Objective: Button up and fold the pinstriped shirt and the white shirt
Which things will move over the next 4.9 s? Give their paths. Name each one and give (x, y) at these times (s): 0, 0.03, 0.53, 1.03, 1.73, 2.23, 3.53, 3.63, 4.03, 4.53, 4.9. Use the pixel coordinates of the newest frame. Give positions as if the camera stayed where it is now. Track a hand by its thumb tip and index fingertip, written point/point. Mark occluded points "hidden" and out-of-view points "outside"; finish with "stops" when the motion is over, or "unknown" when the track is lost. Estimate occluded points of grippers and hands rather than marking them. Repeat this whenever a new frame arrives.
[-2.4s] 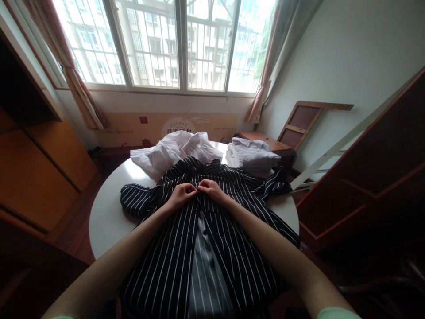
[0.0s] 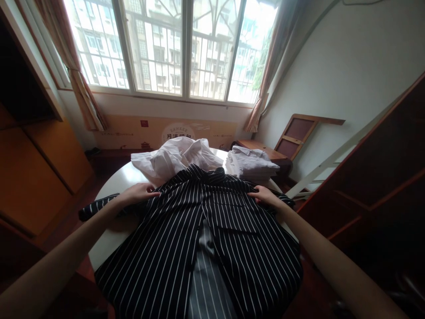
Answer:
black pinstriped shirt: (203, 222) (203, 221) (202, 218) (202, 196) (200, 202) stops
right hand: (249, 195)/(252, 195) (250, 196)/(252, 195) (251, 175)/(251, 171) (230, 161)/(236, 149) (226, 242)/(235, 235) (236, 244)/(235, 241) (213, 194)/(212, 197) (208, 181)/(207, 184) (199, 188)/(203, 183) (201, 181)/(202, 182) (200, 181)/(198, 181)

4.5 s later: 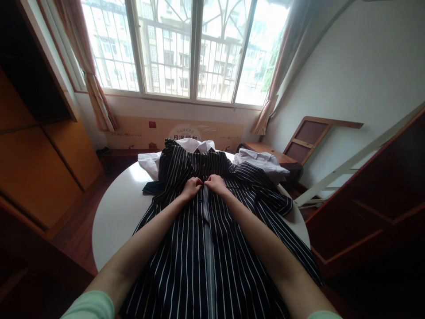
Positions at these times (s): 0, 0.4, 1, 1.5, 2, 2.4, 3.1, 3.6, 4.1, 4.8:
right hand: (206, 183)/(206, 184) (205, 183)/(203, 183) (204, 184)/(203, 184) (205, 185)/(203, 185) (204, 187)/(203, 187) (205, 186)/(204, 186) (205, 186)/(203, 186) (205, 184)/(204, 185) (205, 184)/(204, 186) (201, 197)/(203, 195)

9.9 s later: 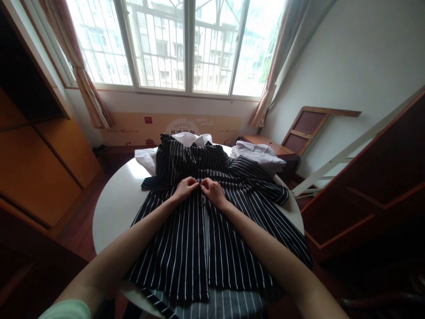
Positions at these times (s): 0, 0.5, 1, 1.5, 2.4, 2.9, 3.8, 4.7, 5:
black pinstriped shirt: (204, 197) (204, 197) (204, 197) (204, 198) (205, 188) stops
left hand: (199, 184)/(197, 186) (199, 185)/(197, 186) (200, 186)/(198, 188) (203, 188)/(200, 184) (202, 184)/(203, 179) (204, 187)/(199, 188) (202, 196)/(200, 196) (207, 198)/(205, 198) (204, 196)/(204, 197)
right hand: (201, 186)/(201, 186) (202, 185)/(202, 186) (202, 185)/(203, 187) (204, 186)/(204, 187) (201, 200)/(203, 192) (211, 193)/(211, 192) (206, 198)/(206, 199) (207, 194)/(206, 194) (207, 195)/(205, 195)

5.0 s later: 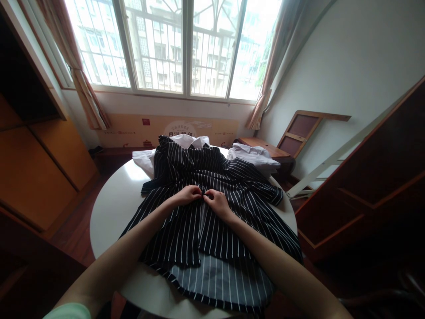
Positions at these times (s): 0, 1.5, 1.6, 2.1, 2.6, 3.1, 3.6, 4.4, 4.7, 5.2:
left hand: (202, 197)/(201, 198) (203, 197)/(202, 196) (203, 197)/(202, 196) (204, 199)/(206, 195) (205, 196)/(205, 198) (206, 195)/(207, 196) (204, 197)/(206, 199) (198, 194)/(198, 193) (194, 188)/(200, 186) (199, 202)/(200, 200)
right hand: (204, 196)/(203, 195) (206, 197)/(205, 198) (206, 197)/(205, 198) (206, 197)/(206, 199) (208, 196)/(209, 197) (208, 194)/(209, 196) (209, 194)/(210, 196) (202, 197)/(205, 196) (205, 195)/(204, 188) (209, 208)/(202, 207)

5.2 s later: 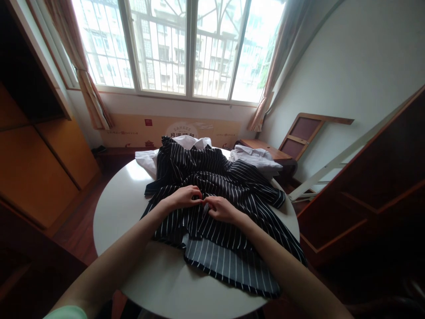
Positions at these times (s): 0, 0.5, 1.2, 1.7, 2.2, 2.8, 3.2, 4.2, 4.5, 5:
right hand: (211, 210)/(203, 208) (207, 205)/(212, 207) (210, 198)/(210, 194) (212, 196)/(214, 199) (207, 201)/(207, 202) (207, 200)/(207, 202) (209, 201)/(208, 202) (210, 203)/(208, 204) stops

